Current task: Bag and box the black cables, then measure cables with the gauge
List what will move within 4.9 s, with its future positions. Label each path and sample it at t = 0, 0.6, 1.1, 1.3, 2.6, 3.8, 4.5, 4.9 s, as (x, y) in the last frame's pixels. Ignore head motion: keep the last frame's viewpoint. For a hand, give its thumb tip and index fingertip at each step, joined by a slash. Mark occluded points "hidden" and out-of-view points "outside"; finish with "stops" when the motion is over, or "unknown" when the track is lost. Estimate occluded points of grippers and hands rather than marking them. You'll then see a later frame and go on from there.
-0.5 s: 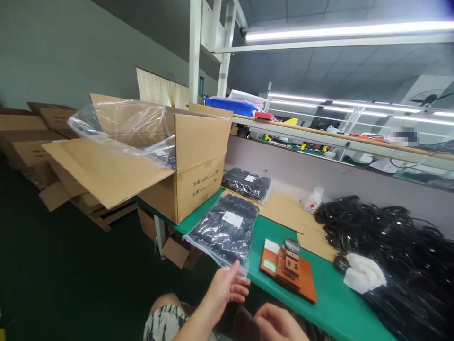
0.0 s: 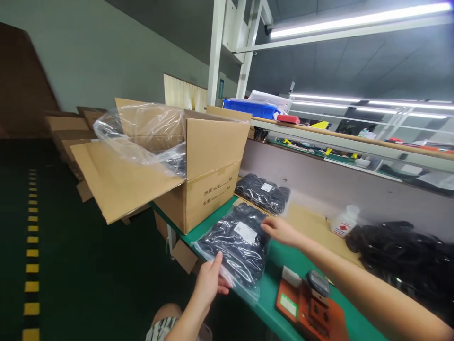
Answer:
clear zip bag of coiled black cables: (238, 245) (241, 249) (239, 253) (238, 255) (234, 253) (235, 247) stops
left hand: (223, 251)/(226, 272) (223, 257)/(222, 287) (221, 223)/(218, 226) (217, 227)/(214, 229) (222, 218)/(218, 220) (248, 219)/(234, 207) (249, 220)/(238, 208) (247, 220)/(238, 208)
right hand: (256, 227)/(259, 232) (224, 229)/(219, 224) (232, 210)/(230, 206) (225, 216)/(225, 215) (238, 201)/(239, 199) (274, 224)/(275, 221) (275, 219)/(276, 216) (257, 220)/(255, 210)

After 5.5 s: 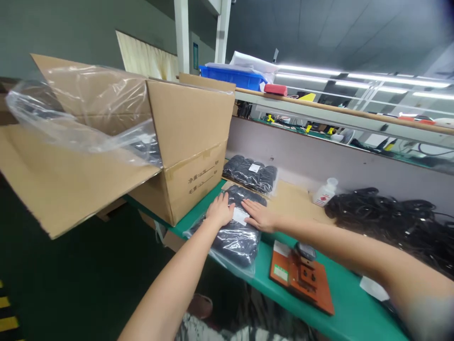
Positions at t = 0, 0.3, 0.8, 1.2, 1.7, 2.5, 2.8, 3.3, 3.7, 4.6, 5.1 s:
left hand: (235, 204)/(231, 194) (215, 215)/(213, 204) (187, 234)/(192, 242) (187, 234)/(189, 235) (203, 249)/(206, 253) (204, 246)/(206, 256) (204, 247)/(206, 256) (203, 247)/(206, 253) (203, 244)/(206, 252) (196, 242)/(198, 245) (184, 235)/(183, 236)
right hand: (243, 220)/(240, 205) (253, 267)/(248, 263) (252, 281)/(254, 281) (250, 282)/(255, 299) (248, 291)/(255, 310) (212, 252)/(213, 257) (211, 248)/(214, 256) (208, 251)/(210, 255) (207, 247)/(208, 254) (206, 249)/(207, 258) (206, 250)/(206, 258)

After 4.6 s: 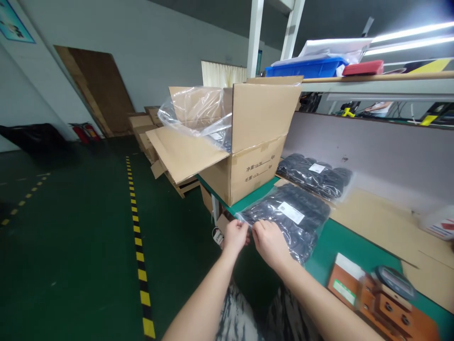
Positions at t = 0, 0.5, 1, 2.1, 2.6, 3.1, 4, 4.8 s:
clear zip bag of coiled black cables: (286, 221) (287, 220) (284, 220) (289, 215) (279, 210) (280, 211) (284, 217) (285, 217)
left hand: (246, 221)/(247, 224) (237, 211)/(236, 213) (259, 233)/(263, 246) (263, 242)/(259, 236) unknown
right hand: (256, 227)/(256, 235) (256, 228)/(255, 235) (273, 248)/(272, 248) (262, 232)/(263, 235) (258, 231)/(263, 227) (264, 230)/(265, 231) (283, 231)/(284, 239) (293, 243)/(295, 251)

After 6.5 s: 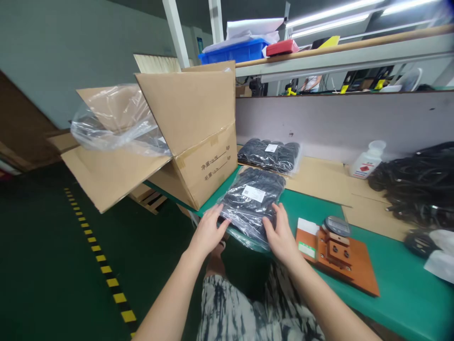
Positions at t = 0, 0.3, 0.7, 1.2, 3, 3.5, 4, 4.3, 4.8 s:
left hand: (228, 219)/(224, 205) (226, 218)/(222, 206) (230, 214)/(223, 203) (229, 212)/(223, 201) (239, 237)/(233, 227) (267, 242)/(254, 208) (263, 232)/(259, 213) (257, 232)/(258, 216) (254, 230)/(256, 213)
right hand: (266, 216)/(271, 204) (266, 225)/(269, 214) (268, 225)/(268, 216) (269, 227)/(266, 217) (327, 180)/(334, 174) (328, 179)/(333, 176) (328, 179)/(333, 179) (328, 179)/(333, 178) (329, 179)/(332, 175)

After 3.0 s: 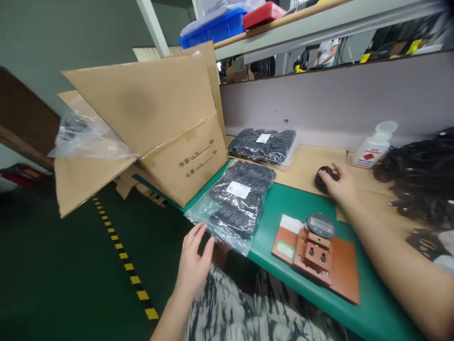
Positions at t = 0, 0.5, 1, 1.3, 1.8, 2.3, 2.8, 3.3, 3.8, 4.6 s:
bunch of coiled black cables: (326, 179) (327, 180) (327, 180) (326, 181) (327, 180) (335, 183) (343, 186) (351, 183) (341, 181) (354, 192)
bunch of coiled black cables: hidden (235, 228) (235, 222) (233, 220) (230, 223) (189, 269) (340, 167) (330, 178) (313, 177) (321, 183)
left hand: (213, 239)/(210, 227) (244, 243)/(233, 207) (242, 232)/(239, 213) (236, 232)/(237, 216) (233, 229)/(236, 213) (201, 264)/(203, 244) (344, 173)/(341, 167) (330, 187)/(327, 165) (309, 182)/(310, 173) (296, 232)/(296, 218)

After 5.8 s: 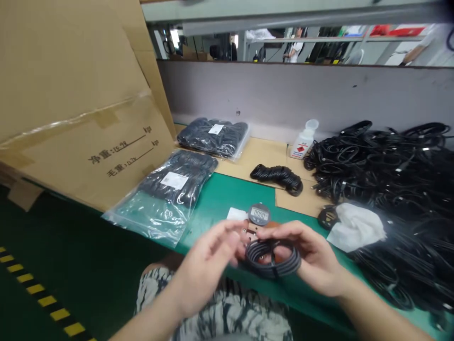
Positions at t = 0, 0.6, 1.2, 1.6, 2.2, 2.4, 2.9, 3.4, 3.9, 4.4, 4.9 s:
single coiled black cable: (272, 258) (214, 304) (224, 318) (219, 302) (229, 301) (229, 301) (229, 291) (224, 297) (230, 326) (228, 321) (237, 325)
left hand: (236, 227)/(242, 219) (210, 303)/(214, 312) (219, 311)/(225, 326) (208, 318)/(212, 303) (226, 322)/(224, 304) (227, 323)/(225, 302) (222, 313)/(224, 285) (215, 294)/(225, 294) (226, 313)/(238, 318) (220, 318)/(225, 320) (232, 328)/outside
right hand: (279, 247)/(273, 236) (227, 318)/(220, 313) (230, 315)/(229, 335) (234, 315)/(237, 318) (240, 299)/(229, 303) (239, 295)/(233, 307) (236, 285)/(238, 302) (238, 293)/(230, 286) (231, 310)/(233, 308) (232, 307)/(227, 311) (236, 297)/(234, 306)

